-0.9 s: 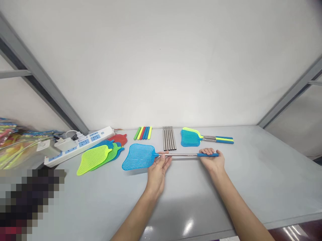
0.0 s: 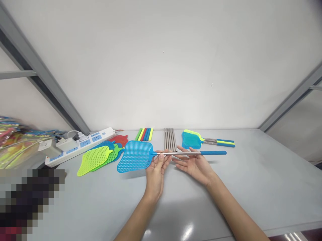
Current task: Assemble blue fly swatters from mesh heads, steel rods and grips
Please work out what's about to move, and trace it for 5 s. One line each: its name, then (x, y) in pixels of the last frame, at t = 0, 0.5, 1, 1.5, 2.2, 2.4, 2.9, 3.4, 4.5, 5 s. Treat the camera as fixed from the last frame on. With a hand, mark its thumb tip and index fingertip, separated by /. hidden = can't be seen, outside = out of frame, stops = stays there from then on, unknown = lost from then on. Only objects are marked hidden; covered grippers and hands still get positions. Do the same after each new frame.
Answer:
blue fly swatter with steel rod and blue grip: (172, 153) (168, 152) (161, 151) (163, 151) (167, 153) (167, 154) (168, 153) (169, 152) (168, 154) (176, 160)
left hand: (163, 155)/(162, 152) (160, 155)/(159, 151) (154, 153)/(153, 151) (143, 154)/(150, 148) (146, 155)/(147, 149) (146, 155)/(147, 149) (146, 155)/(146, 148) (148, 155)/(148, 149) (143, 154)/(146, 148) (152, 161)/(150, 156)
right hand: (191, 149)/(179, 147) (192, 148)/(180, 152) (197, 147)/(191, 142) (198, 147)/(196, 142) (201, 149)/(202, 149) (200, 150)/(201, 148) (204, 146)/(200, 143) (205, 146)/(201, 144) (209, 145)/(211, 148) (216, 149)/(219, 159)

